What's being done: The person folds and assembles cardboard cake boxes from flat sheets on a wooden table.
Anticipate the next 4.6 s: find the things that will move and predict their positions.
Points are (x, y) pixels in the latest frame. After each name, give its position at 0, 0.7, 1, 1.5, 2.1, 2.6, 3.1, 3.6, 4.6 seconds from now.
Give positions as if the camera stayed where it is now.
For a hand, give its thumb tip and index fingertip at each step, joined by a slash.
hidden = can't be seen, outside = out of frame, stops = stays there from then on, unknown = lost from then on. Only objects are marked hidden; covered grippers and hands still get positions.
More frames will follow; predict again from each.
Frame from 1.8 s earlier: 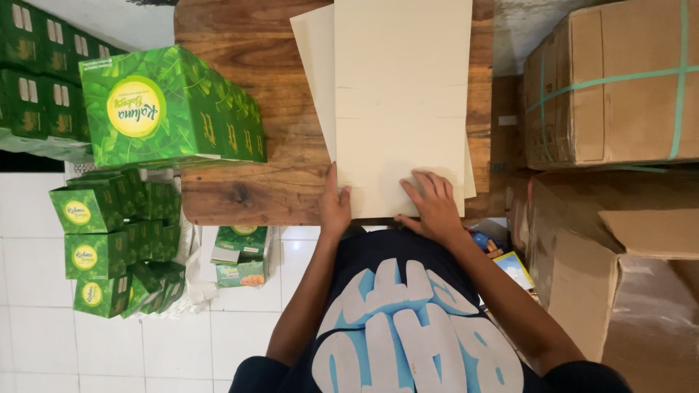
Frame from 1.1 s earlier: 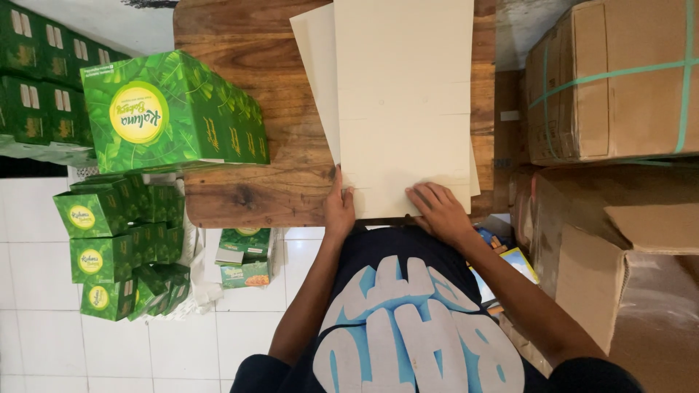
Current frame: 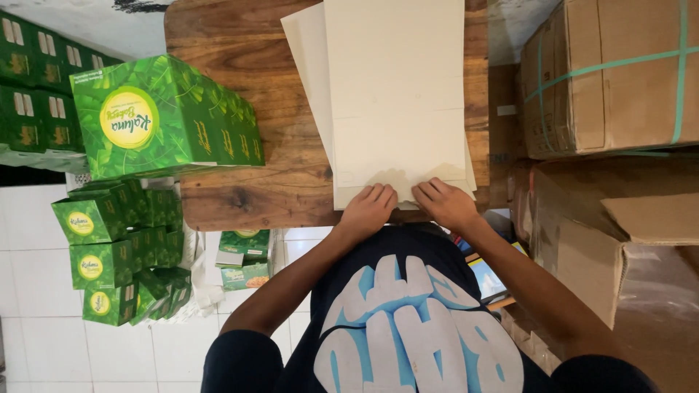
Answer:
cardboard cake box sheet with green printed side: (396, 93) (396, 93) (400, 95) (395, 93) (394, 90) (396, 86) (397, 70) (397, 74) (390, 89)
left hand: (386, 207)/(390, 192) (391, 203)/(394, 195) (391, 200)/(395, 193) (397, 184)/(389, 168) (395, 174)/(395, 145) (392, 171)/(392, 146) (395, 170)/(389, 152) (394, 177)/(388, 152) (380, 186)/(384, 164)
right hand: (420, 203)/(415, 188) (415, 201)/(421, 189) (424, 200)/(426, 190) (419, 181)/(425, 171) (416, 175)/(409, 146) (413, 174)/(409, 150) (415, 167)/(411, 144) (414, 170)/(410, 144) (410, 185)/(409, 155)

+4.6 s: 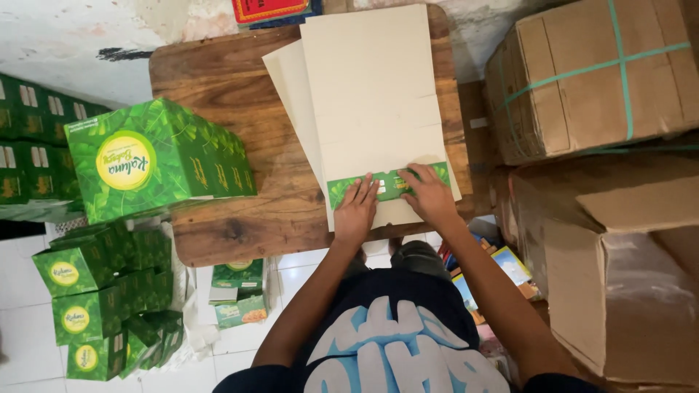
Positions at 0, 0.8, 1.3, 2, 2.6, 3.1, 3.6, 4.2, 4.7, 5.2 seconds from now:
cardboard cake box sheet with green printed side: (376, 112) (390, 111) (387, 114) (387, 114) (379, 121) (371, 119) (370, 121) (365, 128) (377, 117) (381, 119)
left hand: (374, 201)/(376, 181) (374, 209)/(381, 190) (376, 223)/(380, 202) (385, 204)/(379, 206) (356, 208)/(357, 198) (364, 216)/(348, 198) (393, 209)/(387, 194) (360, 183)/(366, 179) (383, 179)/(357, 152) (383, 173)/(364, 144)
right hand: (403, 198)/(399, 171) (418, 202)/(421, 193) (427, 220)/(420, 195) (421, 197)/(421, 194) (397, 219)/(402, 213) (370, 148)/(366, 144) (367, 154)/(367, 138) (362, 164)/(361, 152) (385, 132)/(383, 130) (442, 115)/(422, 117)

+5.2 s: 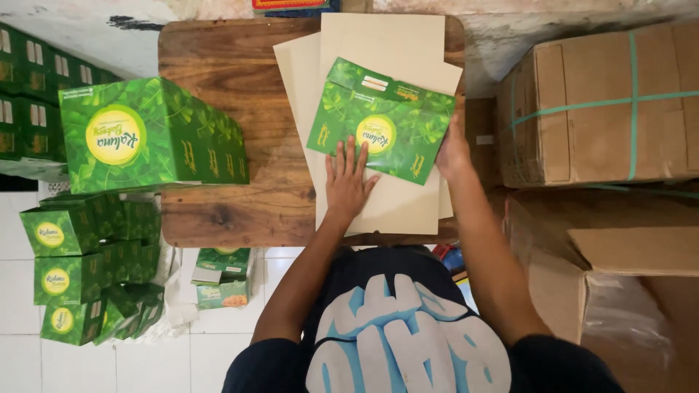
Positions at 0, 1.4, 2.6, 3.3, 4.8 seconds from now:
cardboard cake box sheet with green printed side: (384, 118) (384, 131) (371, 158) (370, 144) (375, 152)
left hand: (379, 176)/(364, 142) (399, 167)/(382, 126) (369, 191)/(358, 166) (390, 186)/(382, 148) (394, 190)/(387, 152)
right hand: (449, 123)/(428, 121) (433, 153)/(437, 146) (429, 182)/(414, 169) (376, 90)/(377, 39) (380, 79)/(382, 54)

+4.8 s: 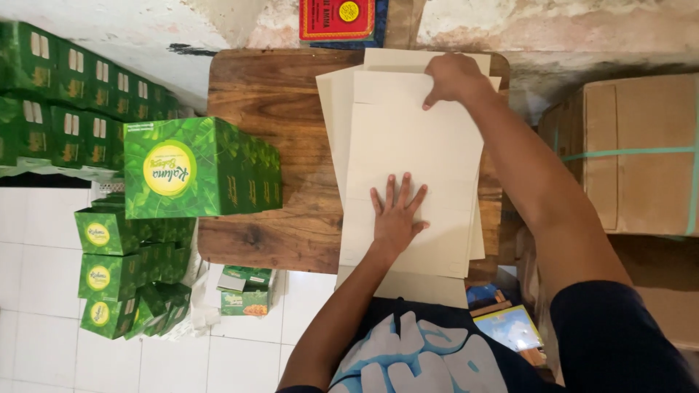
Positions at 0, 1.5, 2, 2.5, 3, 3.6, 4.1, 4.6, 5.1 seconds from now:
cardboard cake box sheet with green printed side: (413, 183) (406, 233) (406, 239) (407, 242) (407, 243) (405, 241) (408, 244) (407, 195) (412, 201)
left hand: (429, 225)/(425, 185) (438, 235)/(412, 190) (405, 223)/(419, 212) (398, 223)/(409, 202) (420, 280)/(416, 249) (414, 286)/(413, 260) (415, 234)/(412, 219) (416, 190)/(401, 158) (430, 177)/(420, 138)
right hand: (426, 111)/(431, 85) (417, 201)/(416, 192) (391, 281)/(400, 243) (379, 214)/(390, 184) (382, 218)/(395, 182) (381, 224)/(395, 182) (400, 271)/(397, 225) (416, 104)/(420, 92) (415, 112)/(417, 94)

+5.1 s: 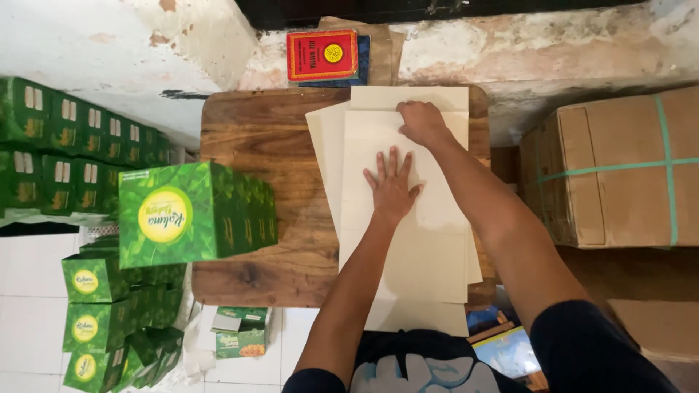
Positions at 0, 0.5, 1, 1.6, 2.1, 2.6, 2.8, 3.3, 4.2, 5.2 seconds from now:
cardboard cake box sheet with green printed side: (405, 213) (400, 212) (401, 228) (403, 231) (400, 234) (402, 237) (398, 237) stops
left hand: (420, 188)/(407, 154) (419, 184)/(402, 148) (418, 185)/(399, 153) (396, 181)/(390, 148) (396, 177)/(384, 149) (390, 182)/(374, 144) (372, 190)/(349, 157) (342, 265)/(333, 253) (337, 257)/(332, 262) (342, 259)/(342, 257)
right hand: (401, 130)/(401, 114) (396, 133)/(397, 115) (404, 153)/(397, 139) (410, 171)/(397, 145) (414, 169)/(431, 145) (413, 177)/(433, 146) (428, 183)/(439, 150) (441, 273)/(462, 249) (448, 259)/(460, 249) (446, 272)/(461, 266)

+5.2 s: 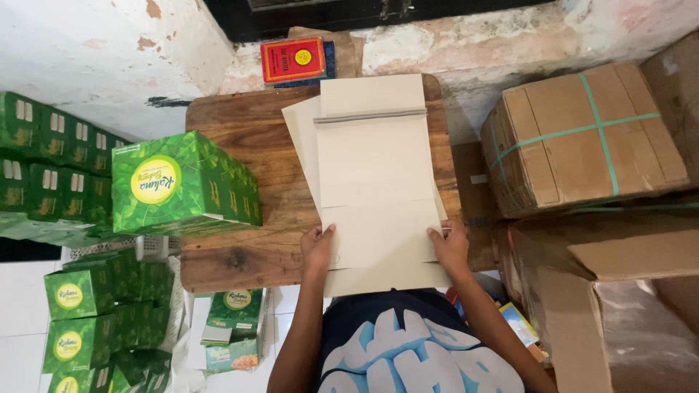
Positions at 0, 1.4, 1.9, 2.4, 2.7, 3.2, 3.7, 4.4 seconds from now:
cardboard cake box sheet with green printed side: (379, 200) (379, 179) (379, 177) (380, 172) stops
left hand: (333, 227)/(333, 228) (378, 210)/(360, 187) (365, 220)/(367, 194) (385, 216)/(370, 188) (389, 215)/(370, 185) (373, 210)/(372, 187) (373, 211)/(361, 180) (349, 230)/(329, 221)
right hand: (429, 228)/(442, 222) (394, 209)/(406, 180) (406, 216)/(395, 186) (385, 215)/(392, 185) (385, 215)/(393, 185) (402, 211)/(393, 185) (390, 228)/(409, 176) (434, 226)/(448, 206)

